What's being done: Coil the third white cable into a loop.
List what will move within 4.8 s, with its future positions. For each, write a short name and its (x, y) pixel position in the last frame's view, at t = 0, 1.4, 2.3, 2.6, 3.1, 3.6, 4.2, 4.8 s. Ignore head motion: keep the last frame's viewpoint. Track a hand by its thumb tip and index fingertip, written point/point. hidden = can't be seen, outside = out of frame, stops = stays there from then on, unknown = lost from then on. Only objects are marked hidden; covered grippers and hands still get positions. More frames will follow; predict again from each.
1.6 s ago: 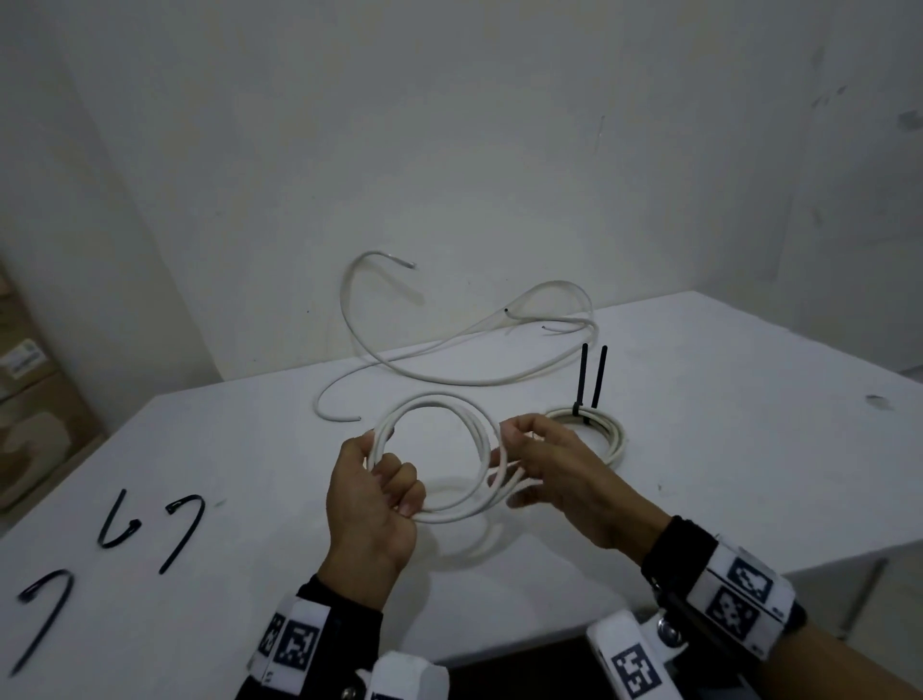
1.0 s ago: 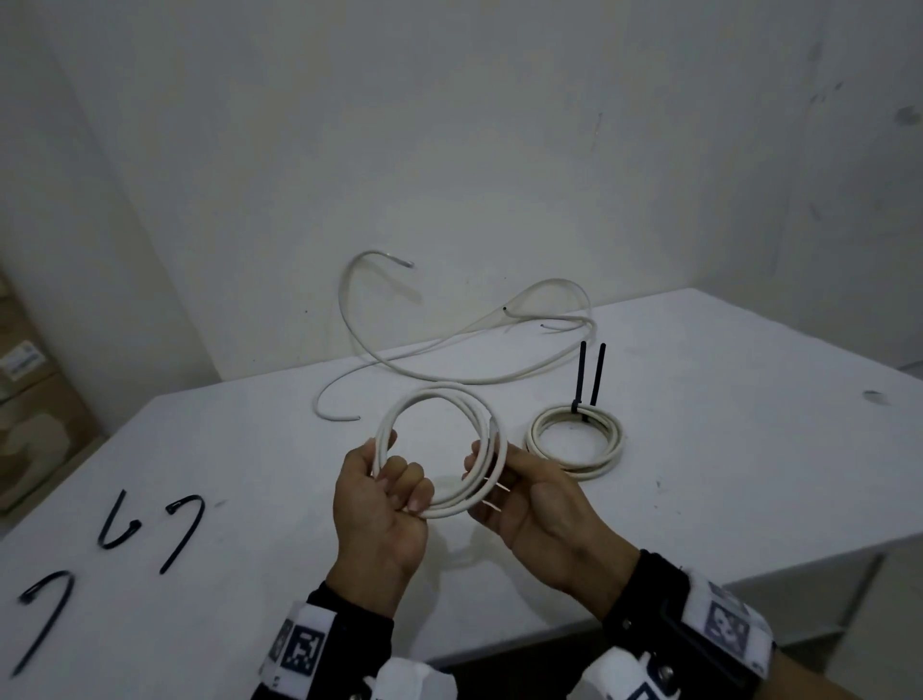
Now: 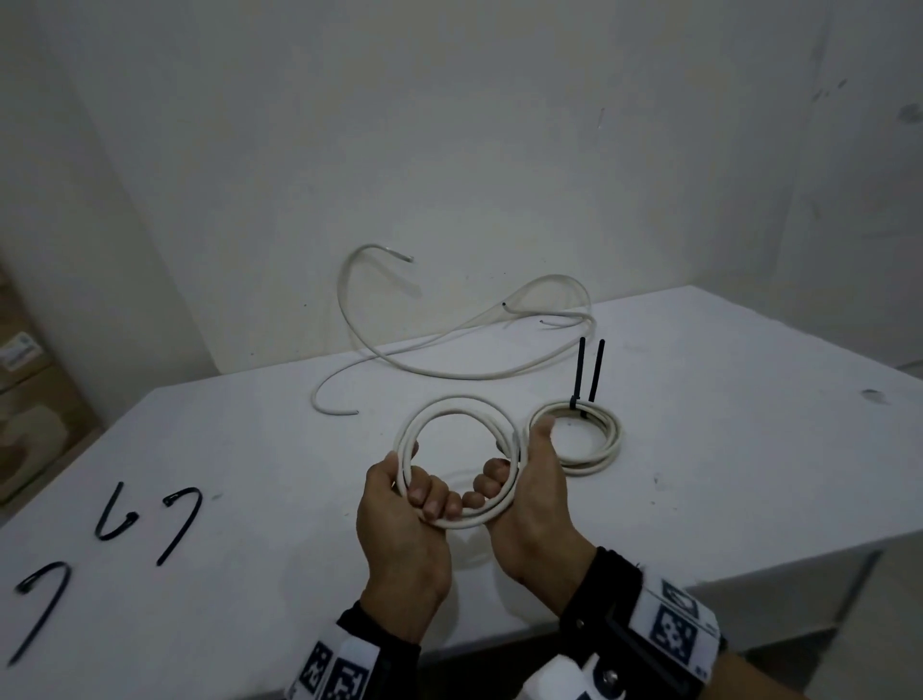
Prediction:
coiled white cable: (459, 460) (471, 475) (463, 483) (463, 483) (463, 480) (466, 489) (440, 516) (404, 554)
left hand: (399, 454)/(417, 464) (412, 438)/(408, 448) (401, 451)/(414, 458) (396, 452)/(410, 468) (399, 451)/(402, 466) (413, 459)/(418, 467) (390, 456)/(398, 470) (384, 467)/(387, 494)
right hand: (543, 410)/(507, 460) (524, 434)/(520, 430) (494, 447)/(490, 435) (492, 441)/(492, 428) (517, 442)/(506, 440) (480, 425)/(482, 436) (434, 453)/(430, 441) (384, 491)/(383, 479)

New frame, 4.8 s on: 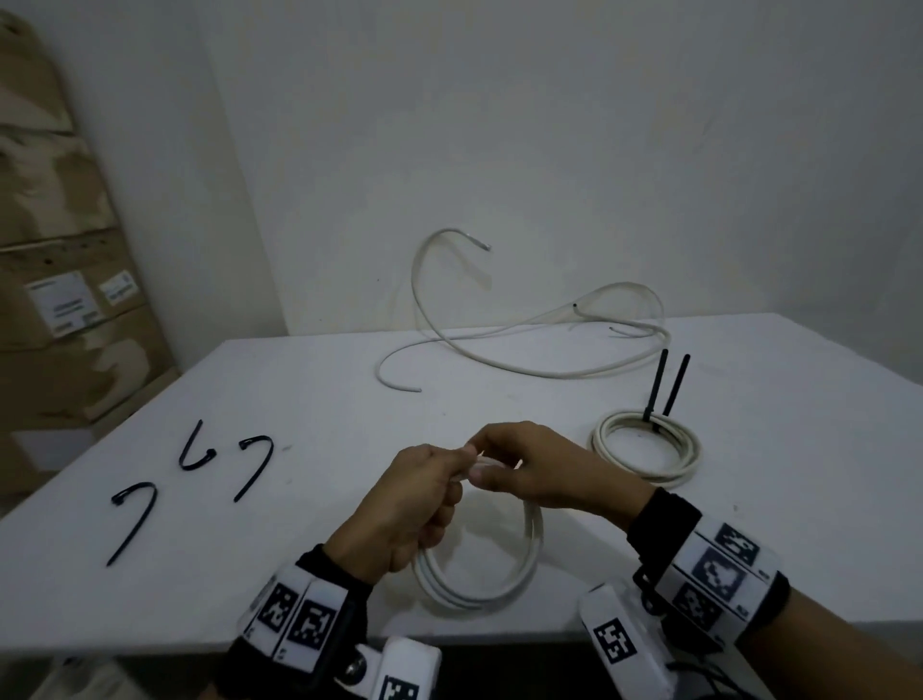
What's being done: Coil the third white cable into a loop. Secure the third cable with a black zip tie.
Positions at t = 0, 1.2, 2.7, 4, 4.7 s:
coiled white cable: (477, 534) (400, 458) (470, 446) (559, 430) (565, 465)
black zip tie: (263, 463) (263, 463) (531, 390) (611, 454) (577, 379)
left hand: (466, 446)/(468, 472) (362, 391)/(349, 408) (475, 356)/(467, 373) (556, 324)/(554, 346) (582, 365)/(573, 379)
right hand: (464, 470)/(461, 457) (432, 409)/(427, 435) (533, 392)/(538, 402) (631, 468)/(617, 500) (587, 424)/(564, 445)

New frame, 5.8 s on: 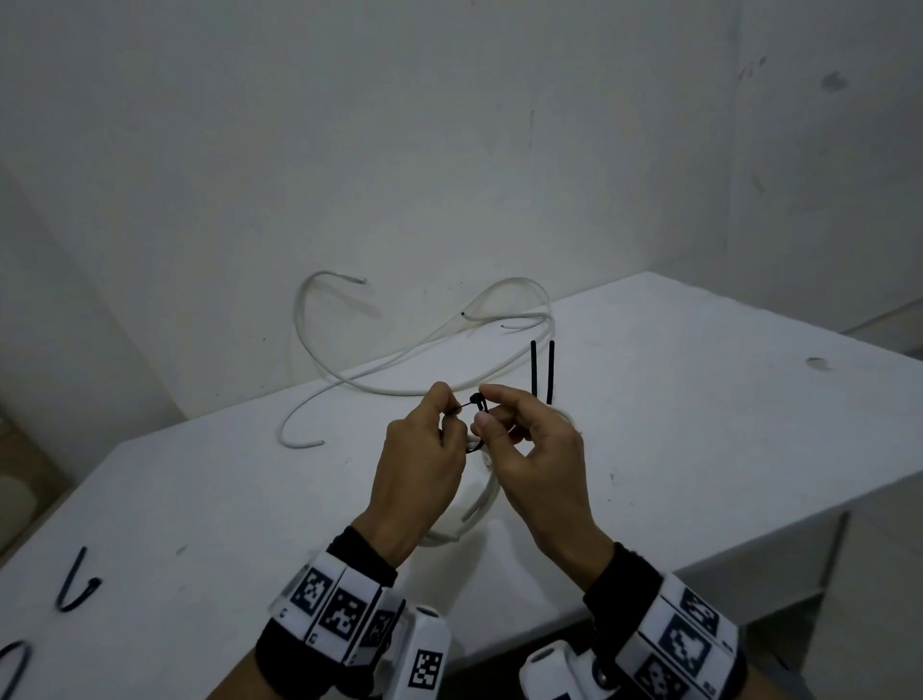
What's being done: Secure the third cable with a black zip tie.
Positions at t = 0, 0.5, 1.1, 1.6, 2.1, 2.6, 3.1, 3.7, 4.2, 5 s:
coiled white cable: (464, 498) (469, 501) (473, 521) (475, 534) (511, 507) (525, 543) (498, 487) (509, 521) (517, 519) (537, 418)
black zip tie: (477, 407) (479, 414) (486, 462) (493, 447) (511, 373) (517, 407) (441, 378) (457, 408) (499, 392) (481, 364)
left hand: (454, 409)/(464, 416) (452, 413)/(462, 423) (466, 431)/(466, 452) (492, 402)/(498, 423) (514, 401)/(518, 425) (532, 428)/(521, 448) (466, 394)/(479, 412) (478, 421)/(482, 453) (515, 410)/(520, 442) (498, 417)/(491, 419)
right hand: (480, 415)/(478, 389) (479, 424)/(475, 402) (479, 432)/(480, 435) (482, 405)/(491, 417) (512, 300)/(523, 316) (505, 333)/(520, 349) (514, 421)/(497, 408) (513, 428)/(505, 415) (484, 380)/(503, 395) (557, 385)/(554, 388)

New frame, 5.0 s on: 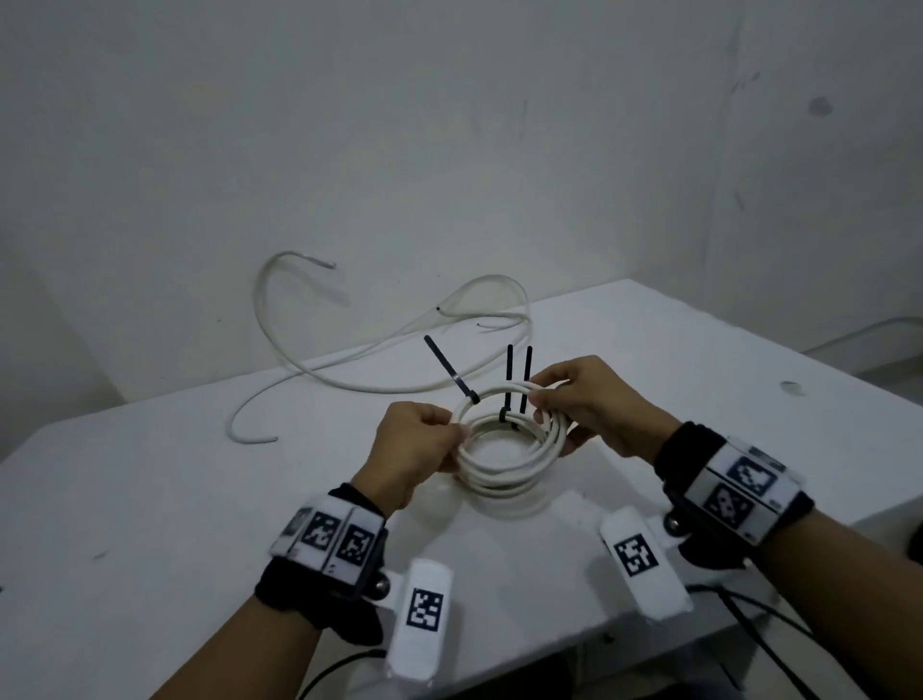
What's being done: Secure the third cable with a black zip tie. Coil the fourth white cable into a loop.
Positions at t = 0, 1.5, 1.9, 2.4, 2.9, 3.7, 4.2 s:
coiled white cable: (509, 430) (502, 458) stops
black zip tie: (453, 371) hidden hidden (423, 412) stops
thick white cable: (382, 390) (382, 390) (403, 406) (349, 280) (197, 62) (367, 399) (380, 475)
left hand: (468, 427)/(460, 429) (316, 422)/(307, 433) (297, 419)/(288, 429) (290, 381)/(233, 325) (93, 241)/(52, 294) (184, 371)/(169, 436) (273, 440)/(295, 451)
right hand: (533, 397)/(529, 399) (378, 404)/(400, 389) (442, 423)/(450, 398) (364, 263)/(347, 268) (245, 27)/(249, 25) (511, 259)/(535, 302) (510, 327)/(449, 397)

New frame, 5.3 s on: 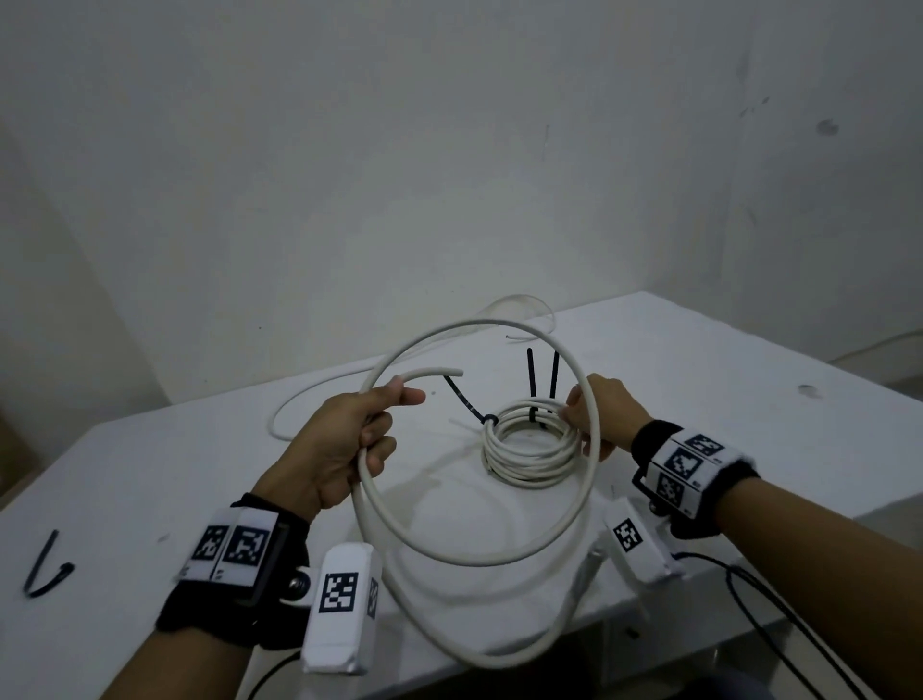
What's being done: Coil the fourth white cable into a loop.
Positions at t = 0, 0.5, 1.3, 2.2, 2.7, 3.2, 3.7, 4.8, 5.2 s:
thick white cable: (476, 483) (489, 475) (455, 455) (457, 502) (438, 469) (413, 460) (389, 454) (340, 449) (325, 472)
left hand: (399, 376)/(420, 398) (411, 362)/(431, 388) (373, 374)/(395, 389) (378, 364)/(403, 400) (283, 388)/(317, 403) (390, 343)/(393, 338) (257, 336)/(277, 355) (256, 405)/(290, 405) (263, 412)/(272, 425)
right hand: (569, 430)/(579, 430) (590, 288)/(561, 353) (523, 372)/(539, 340) (399, 396)/(422, 392) (485, 343)/(490, 377) (386, 343)/(412, 361) (407, 359)/(416, 384) (307, 386)/(333, 391) (300, 407)/(308, 410)

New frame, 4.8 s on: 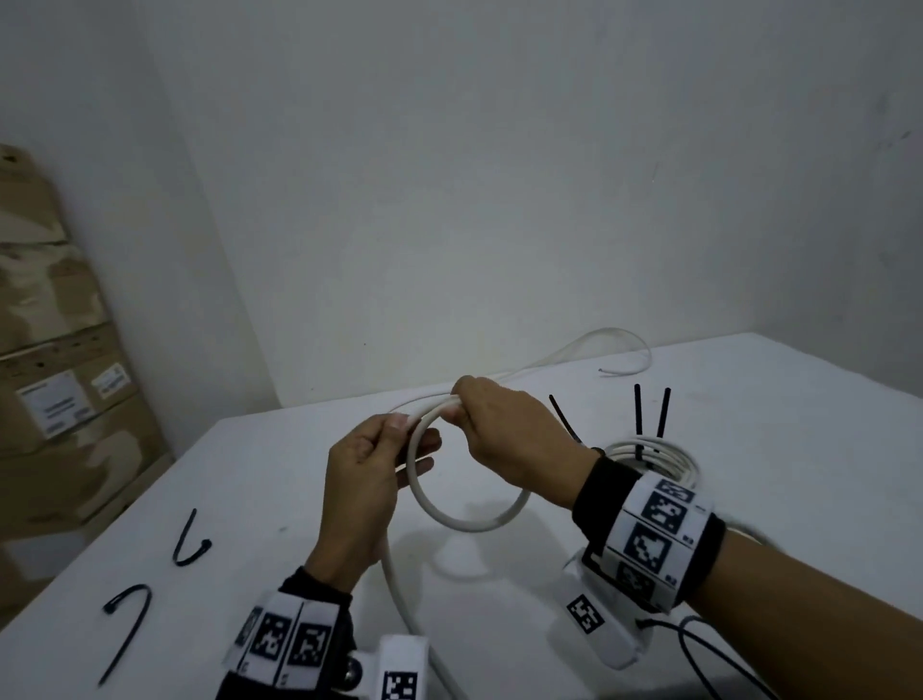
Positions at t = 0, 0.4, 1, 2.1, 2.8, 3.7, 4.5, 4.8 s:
thick white cable: (464, 465) (450, 486) (427, 505) outside (546, 547) (510, 457) (543, 436) (534, 465)
left hand: (399, 415)/(426, 418) (402, 422)/(410, 435) (381, 438)/(361, 465) (654, 652)/outside (539, 462)/(516, 478) (495, 385)/(481, 379) (514, 354)/(504, 355) (489, 371)/(500, 414)
right hand: (443, 402)/(461, 409) (435, 421)/(440, 424) (516, 541)/(542, 565) outside (604, 435)/(593, 446) (493, 377)/(506, 406) (501, 352)/(511, 376) (471, 381)/(490, 378)

